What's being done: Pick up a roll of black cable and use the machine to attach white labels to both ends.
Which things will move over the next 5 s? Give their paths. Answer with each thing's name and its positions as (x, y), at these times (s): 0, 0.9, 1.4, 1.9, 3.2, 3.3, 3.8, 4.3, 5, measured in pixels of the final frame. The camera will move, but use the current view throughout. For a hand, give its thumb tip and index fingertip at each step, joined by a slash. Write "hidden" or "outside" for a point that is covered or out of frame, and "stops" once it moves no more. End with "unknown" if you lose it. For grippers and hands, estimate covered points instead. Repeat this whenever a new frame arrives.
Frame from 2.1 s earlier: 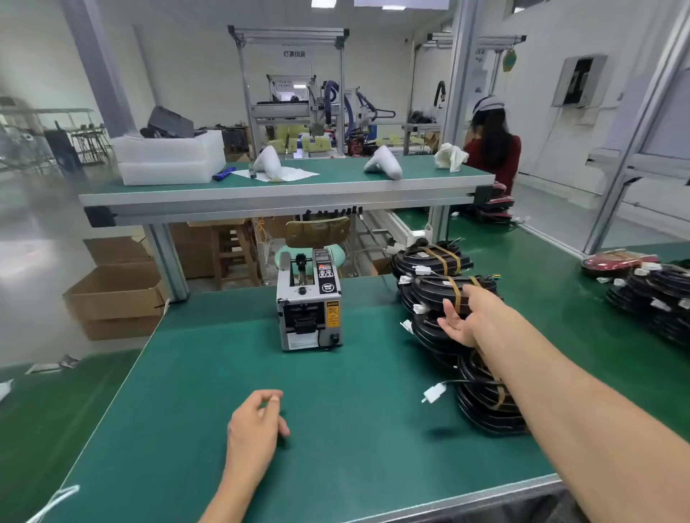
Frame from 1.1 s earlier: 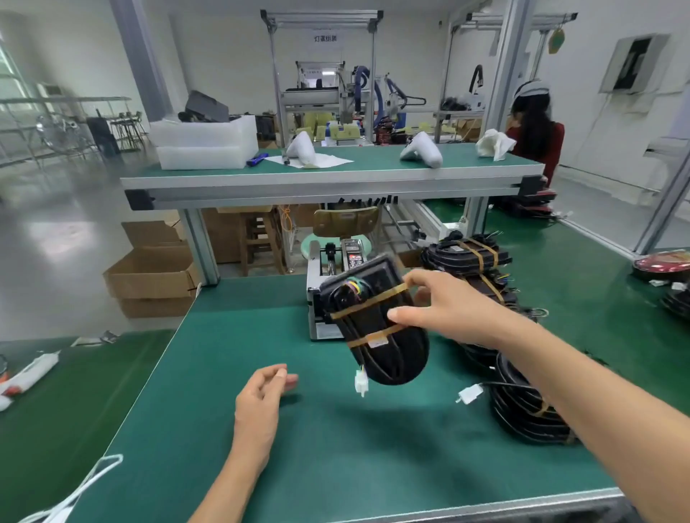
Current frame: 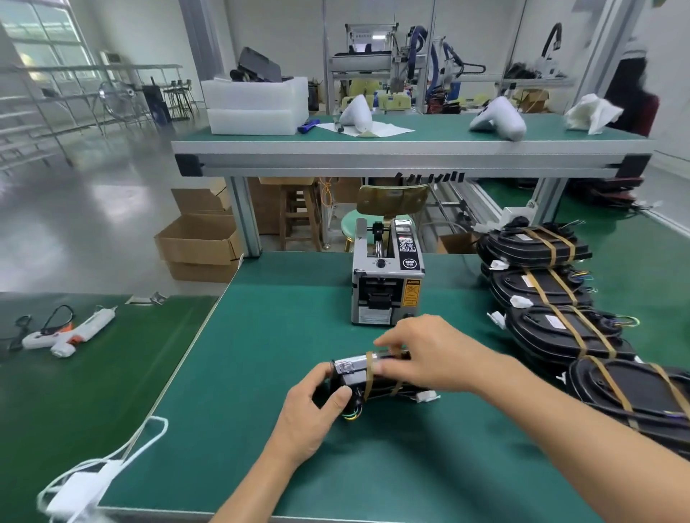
left hand: (351, 380)/(348, 366) (352, 382)/(348, 369) (352, 380)/(350, 364) (351, 378)/(348, 366) (352, 389)/(350, 372) (352, 389)/(350, 372) (354, 385)/(350, 371) (356, 387)/(353, 374) (355, 394)/(350, 382)
right hand: (373, 363)/(372, 346) (389, 294)/(393, 290) (382, 298)/(385, 294) (381, 293)/(390, 294) (354, 371)/(354, 385) (354, 371)/(354, 385) (352, 377)/(353, 387) (349, 369)/(363, 371) (399, 302)/(389, 304)

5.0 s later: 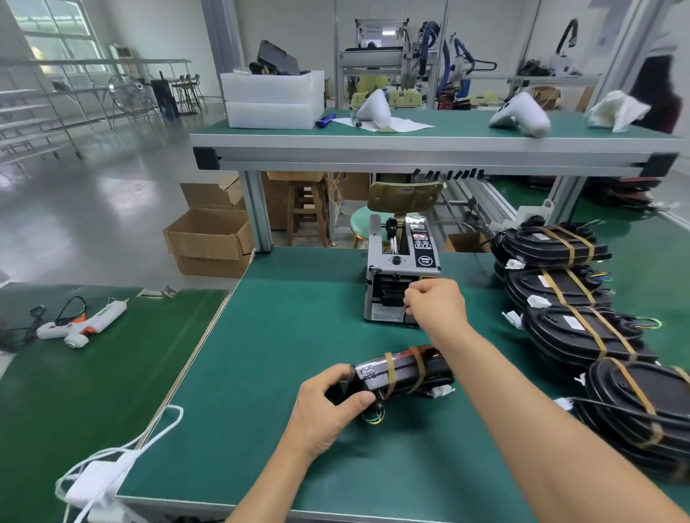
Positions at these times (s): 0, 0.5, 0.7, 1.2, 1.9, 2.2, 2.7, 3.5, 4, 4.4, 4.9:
right hand: (415, 299)/(405, 301) (408, 297)/(401, 290) (404, 292)/(405, 293) (400, 285)/(409, 294) (423, 298)/(426, 298) (448, 347)/(447, 353) (436, 357)/(432, 361) stops

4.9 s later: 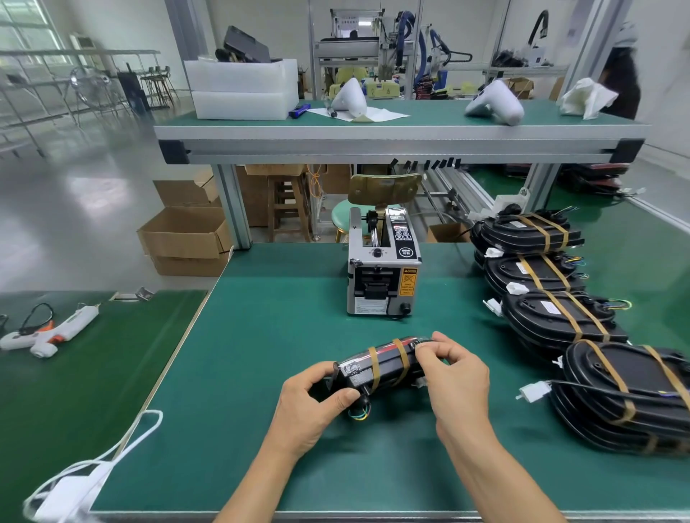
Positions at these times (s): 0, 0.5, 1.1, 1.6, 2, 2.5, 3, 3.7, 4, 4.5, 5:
black oval cable bundle with tan bands: (386, 366) (386, 366) (388, 367) (387, 367) (386, 366) (384, 352) (344, 366) (320, 365) stops
left hand: (358, 384)/(352, 366) (357, 386)/(352, 367) (359, 388)/(352, 367) (357, 386)/(352, 366) (358, 385)/(352, 366) (354, 381)/(346, 351) (346, 386)/(344, 374) (326, 403)/(312, 368) stops
right hand: (420, 350)/(413, 348) (418, 351)/(413, 348) (419, 344)/(429, 338) (415, 339)/(424, 332) (432, 336)/(424, 331) (408, 325)/(427, 306) (327, 360)/(350, 309) (388, 293)/(389, 293) (386, 295)/(382, 303) (383, 286)/(374, 285) (387, 288)/(385, 291)

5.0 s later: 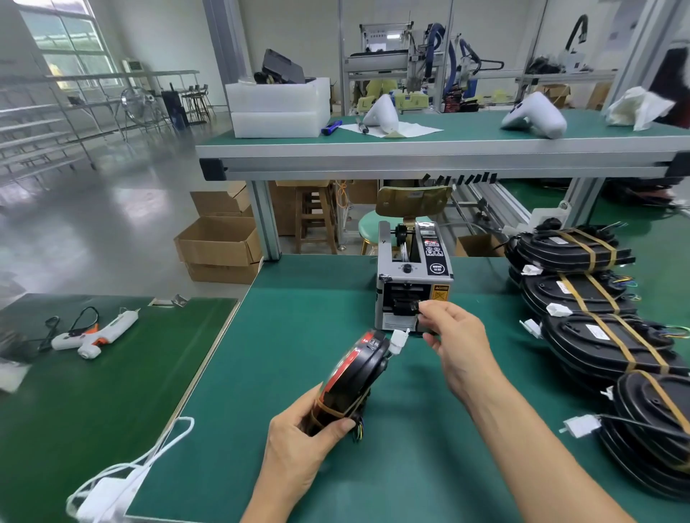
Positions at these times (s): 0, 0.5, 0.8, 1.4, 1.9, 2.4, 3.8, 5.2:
black oval cable bundle with tan bands: (349, 383) (348, 384) (349, 385) (349, 385) (349, 386) (349, 386) (350, 387) (369, 376)
right hand: (418, 307)/(416, 310) (377, 341)/(378, 348) (374, 343)/(378, 351) (374, 344)/(378, 351) (375, 345)/(378, 353) (377, 348)/(379, 352) (360, 362)/(367, 324) (337, 431)/(366, 344)

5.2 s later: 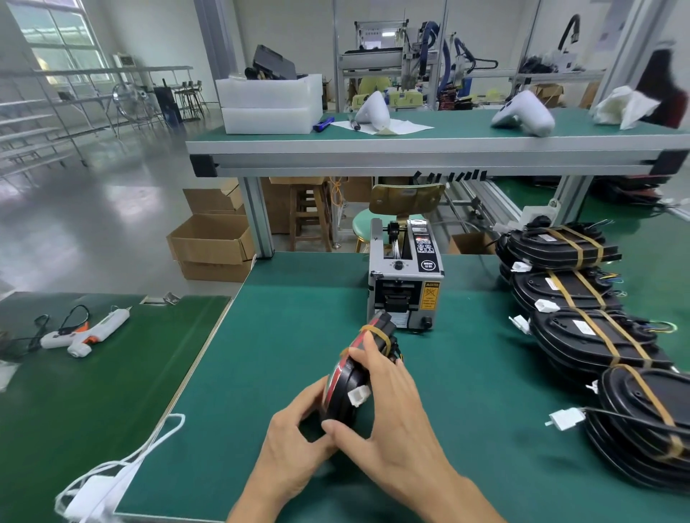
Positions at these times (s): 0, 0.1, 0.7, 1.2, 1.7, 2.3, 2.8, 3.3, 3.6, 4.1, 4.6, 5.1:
left hand: (349, 418)/(336, 372) (354, 424)/(340, 374) (358, 437)/(342, 375) (359, 436)/(342, 373) (359, 433)/(342, 373) (359, 433)/(341, 373) (359, 433)/(341, 373) (358, 434)/(340, 374) (358, 433)/(340, 373) (359, 434)/(341, 374) stops
right hand: (327, 426)/(356, 339) (341, 403)/(361, 339) (407, 303)/(404, 305) (404, 298)/(400, 293) (403, 294)/(404, 297) (403, 325)/(402, 329) (370, 373)/(369, 376) (366, 371)/(368, 374) (365, 368)/(367, 373) (365, 371)/(367, 378) (364, 365)/(369, 370) (359, 361)/(368, 341)

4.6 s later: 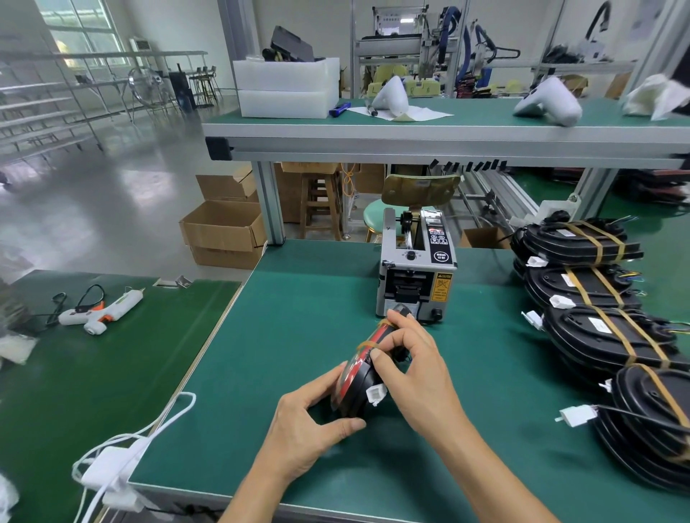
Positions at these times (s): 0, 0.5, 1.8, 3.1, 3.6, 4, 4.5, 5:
right hand: (373, 352)/(379, 357) (369, 349)/(378, 329) (410, 285)/(412, 286) (404, 312)/(407, 318) (404, 311)/(405, 316) (403, 310)/(406, 313) (408, 306)/(402, 306) (395, 316)/(388, 317)

